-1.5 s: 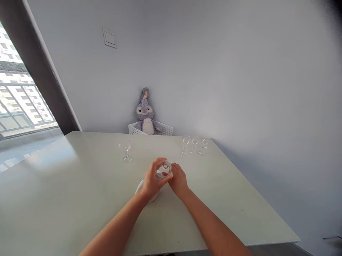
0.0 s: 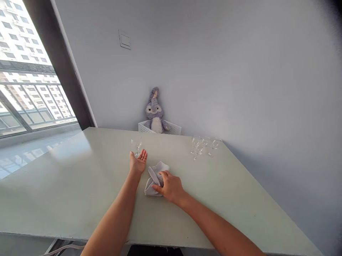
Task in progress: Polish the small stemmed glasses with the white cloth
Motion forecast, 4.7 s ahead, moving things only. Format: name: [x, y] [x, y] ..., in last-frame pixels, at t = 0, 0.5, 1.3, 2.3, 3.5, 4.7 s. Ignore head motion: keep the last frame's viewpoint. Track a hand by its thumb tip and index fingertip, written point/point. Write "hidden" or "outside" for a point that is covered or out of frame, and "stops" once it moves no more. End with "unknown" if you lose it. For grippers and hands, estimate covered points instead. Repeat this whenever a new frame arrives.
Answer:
white cloth: [156, 179] [166, 180] [175, 172] [172, 173] [182, 169] [182, 164]
small stemmed glass: [137, 149] [140, 147] [168, 157] [171, 162] [177, 162] [178, 160]
left hand: [132, 152]/[134, 152] [135, 143]/[138, 145] [171, 161]/[168, 154] [171, 162]/[169, 150] [168, 164]/[171, 159] [173, 165]/[176, 168]
right hand: [154, 186]/[158, 175] [172, 168]/[172, 171] [173, 170]/[171, 160] [172, 171]/[168, 171] [179, 163]/[179, 167] [189, 158]/[179, 161]

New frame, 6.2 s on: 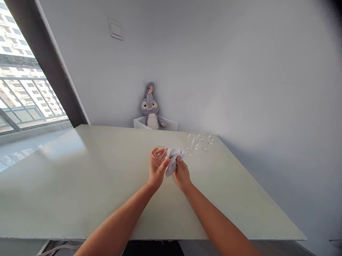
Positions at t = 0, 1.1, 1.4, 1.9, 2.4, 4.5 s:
white cloth: [173, 161] [160, 192] [160, 192] [160, 192] [160, 192] [115, 181]
small stemmed glass: [160, 154] [180, 161] [210, 148] [203, 146] stops
left hand: [169, 158]/[161, 149] [179, 181]/[173, 158] [165, 160]/[163, 152] [158, 156]/[156, 152] [153, 148]/[151, 147] unknown
right hand: [178, 157]/[172, 158] [176, 161]/[175, 162] [207, 152]/[204, 157] [200, 150]/[199, 150] [181, 181]/[173, 170] [121, 199]/[118, 184]

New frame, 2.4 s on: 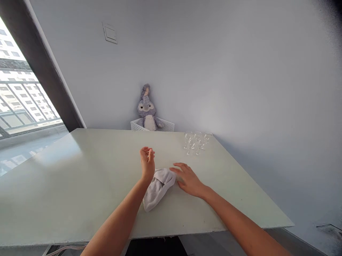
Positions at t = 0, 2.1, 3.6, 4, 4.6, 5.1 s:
white cloth: [159, 188] [116, 182] [176, 199] stops
small stemmed glass: [190, 146] [190, 146] [190, 146] [158, 149] [130, 152] [129, 148]
small stemmed glass: [186, 141] [186, 141] [186, 141] [186, 139] [136, 145] [135, 145]
right hand: [180, 180]/[171, 169] [122, 200]/[118, 186] [177, 157]/[178, 149] [179, 145]/[182, 141] [137, 153]/[138, 146] [198, 155]/[201, 154]

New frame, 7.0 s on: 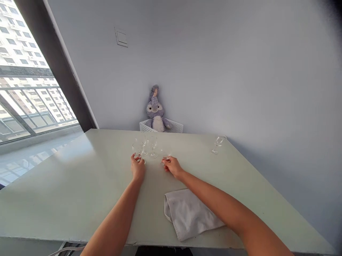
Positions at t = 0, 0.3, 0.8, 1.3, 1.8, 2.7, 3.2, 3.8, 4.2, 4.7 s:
white cloth: [189, 214] [189, 214] [189, 214] [189, 214] [189, 214] [190, 161] [235, 155] [226, 185] [204, 191] [193, 174]
small stemmed glass: [166, 153] [150, 151] stops
small stemmed glass: [218, 144] [218, 144] [218, 144] [214, 146] [153, 166] [148, 164] [148, 164] [148, 164] [147, 160] [172, 159]
right hand: [163, 161]/[163, 159] [148, 159]/[148, 158] [185, 153]/[187, 151] [206, 146]/[209, 146] [149, 171]/[150, 168] [186, 169]/[181, 162] [226, 153]/[226, 152] [219, 175]/[214, 170] [197, 176]/[193, 176] [185, 163]/[180, 157]

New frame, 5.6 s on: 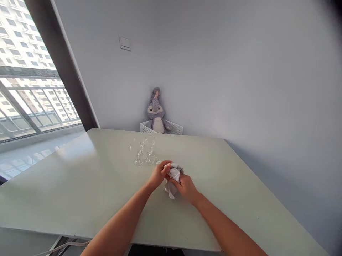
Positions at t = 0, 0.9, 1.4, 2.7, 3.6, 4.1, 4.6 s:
white cloth: [173, 179] [173, 179] [172, 181] [187, 175] [184, 169] [183, 166] [177, 180]
small stemmed glass: [167, 169] [167, 169] [167, 169] [179, 167] [182, 169] [180, 169] [171, 165]
left hand: [172, 167]/[173, 162] [171, 165]/[174, 163] [168, 162]/[173, 164] [172, 172]/[173, 170] [176, 175]/[176, 176] [173, 174]/[177, 170] [171, 166]/[171, 159]
right hand: [172, 179]/[171, 180] [172, 178]/[170, 177] [171, 181]/[169, 180] [188, 166]/[186, 171] unknown

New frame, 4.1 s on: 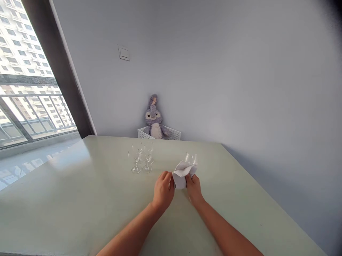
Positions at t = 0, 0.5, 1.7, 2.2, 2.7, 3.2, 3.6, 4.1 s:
white cloth: [183, 173] [178, 188] [174, 196] [174, 196] [174, 196] [172, 195] [175, 193] [185, 176]
small stemmed glass: [146, 159] [146, 159] [146, 159] [146, 159] [146, 159] [146, 159] [148, 160] [161, 164]
small stemmed glass: [180, 176] [171, 172] [165, 175] [213, 158] [221, 155] stops
left hand: [172, 181]/[176, 177] [171, 173]/[170, 166] [170, 180]/[158, 165] [178, 182]/[173, 168] [150, 168]/[149, 166] [151, 166]/[143, 159] [148, 163]/[149, 161] [155, 164]/[160, 165]
right hand: [183, 172]/[182, 178] [176, 186]/[177, 185] [173, 178]/[174, 177] [208, 161]/[207, 159] [218, 160]/[221, 160] [172, 187]/[169, 182] [176, 181]/[180, 189] [190, 169]/[190, 164]

